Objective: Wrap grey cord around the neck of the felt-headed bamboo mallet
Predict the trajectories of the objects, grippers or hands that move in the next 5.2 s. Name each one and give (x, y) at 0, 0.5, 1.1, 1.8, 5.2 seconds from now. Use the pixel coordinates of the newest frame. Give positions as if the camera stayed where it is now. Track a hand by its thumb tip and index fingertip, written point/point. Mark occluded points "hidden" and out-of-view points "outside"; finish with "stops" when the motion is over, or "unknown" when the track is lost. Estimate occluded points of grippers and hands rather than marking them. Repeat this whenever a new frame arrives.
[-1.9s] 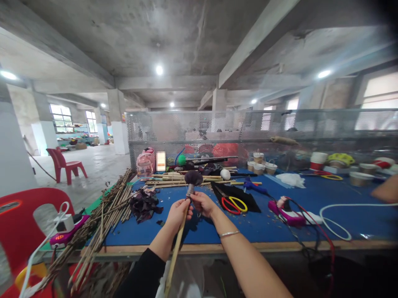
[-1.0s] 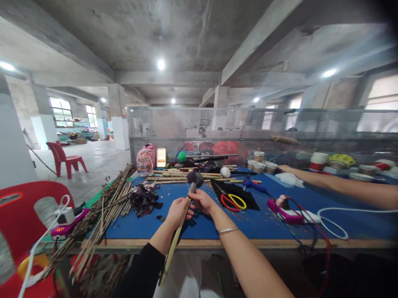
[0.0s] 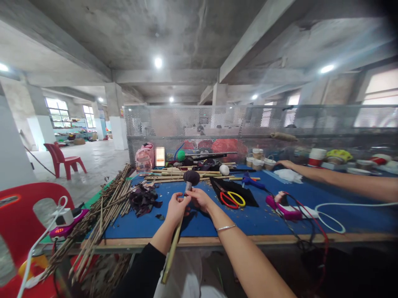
right hand: (185, 191)/(187, 195) (188, 189)/(186, 191) (186, 192)/(185, 194) (185, 194)/(188, 196) (190, 165)/(189, 165)

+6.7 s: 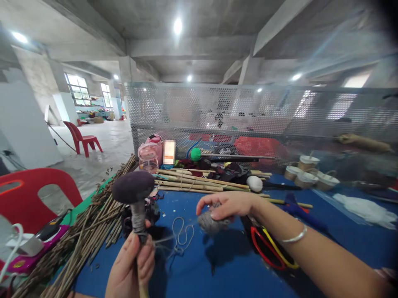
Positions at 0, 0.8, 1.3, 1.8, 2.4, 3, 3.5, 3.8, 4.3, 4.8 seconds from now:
felt-headed bamboo mallet: (141, 252) hidden hidden hidden (182, 295) (183, 279) (190, 285) (185, 279) (187, 288) (183, 296)
ball of grey cord: (213, 219) (241, 164) (192, 164) (192, 168) hidden hidden hidden hidden hidden hidden
right hand: (210, 216)/(198, 212) (241, 162)/(244, 163) (196, 167)/(194, 163) (183, 196)/(168, 210) (235, 220)/(223, 209) (202, 235)/(206, 234) (202, 241)/(205, 242) (204, 243)/(200, 234) (200, 244)/(199, 241) (208, 249)/(206, 246)

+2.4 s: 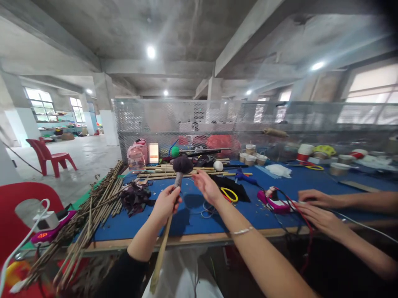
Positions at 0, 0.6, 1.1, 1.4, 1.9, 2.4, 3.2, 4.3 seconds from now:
felt-headed bamboo mallet: (171, 211) (172, 212) (176, 217) (173, 215) (175, 220) (173, 222) (180, 222) (174, 221)
left hand: (182, 188)/(181, 192) (182, 192)/(175, 193) (185, 197)/(181, 196) (183, 197)/(177, 194) (186, 201)/(179, 194) (180, 200)/(178, 199) (180, 200)/(183, 203) (180, 200)/(180, 200)
right hand: (198, 174)/(193, 173) (181, 188)/(184, 190) (181, 191)/(184, 195) (182, 191)/(181, 191) (181, 193)/(180, 195) (184, 192)/(184, 194) (181, 194)/(179, 194) (180, 194)/(181, 197)

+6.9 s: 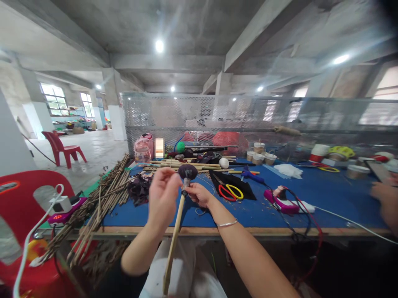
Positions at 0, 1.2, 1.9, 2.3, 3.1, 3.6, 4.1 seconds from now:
left hand: (183, 181)/(179, 177) (188, 196)/(182, 190) (185, 196)/(181, 189) (185, 195)/(180, 189) (186, 195)/(183, 191) (191, 197)/(185, 193) (185, 194)/(186, 200)

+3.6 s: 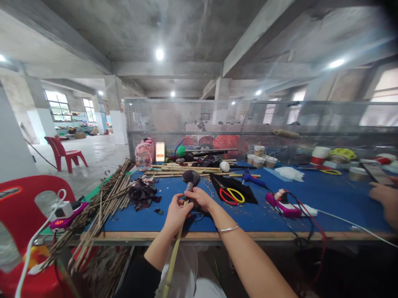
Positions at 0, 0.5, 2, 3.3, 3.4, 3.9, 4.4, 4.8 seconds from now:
left hand: (192, 201)/(186, 197) (186, 197)/(187, 204) (188, 198)/(188, 204) (187, 199)/(185, 201) (186, 198)/(186, 201) (190, 201)/(186, 201) (191, 200)/(187, 200) (186, 195)/(186, 200)

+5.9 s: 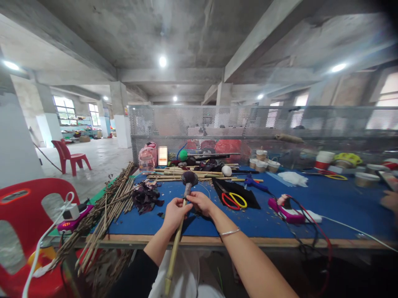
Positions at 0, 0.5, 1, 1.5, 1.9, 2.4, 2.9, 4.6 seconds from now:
felt-headed bamboo mallet: (181, 221) (180, 220) (167, 218) (167, 218) (167, 215) (162, 201) (175, 201) (146, 196)
ball of grey cord: hidden hidden hidden hidden hidden hidden (165, 200) (214, 171)
left hand: (192, 202)/(186, 203) (190, 202)/(187, 201) (174, 197)/(168, 192) (173, 199)/(168, 194) (172, 199)/(168, 194) (165, 193)/(166, 195) (176, 196)/(178, 200) (150, 188)/(149, 191)
right hand: (186, 196)/(188, 199) (187, 197)/(189, 199) (226, 210)/(230, 213) (265, 284)/(257, 280) (208, 197)/(210, 200) (192, 177)/(193, 180) (178, 207)/(177, 212) (217, 171)/(211, 168)

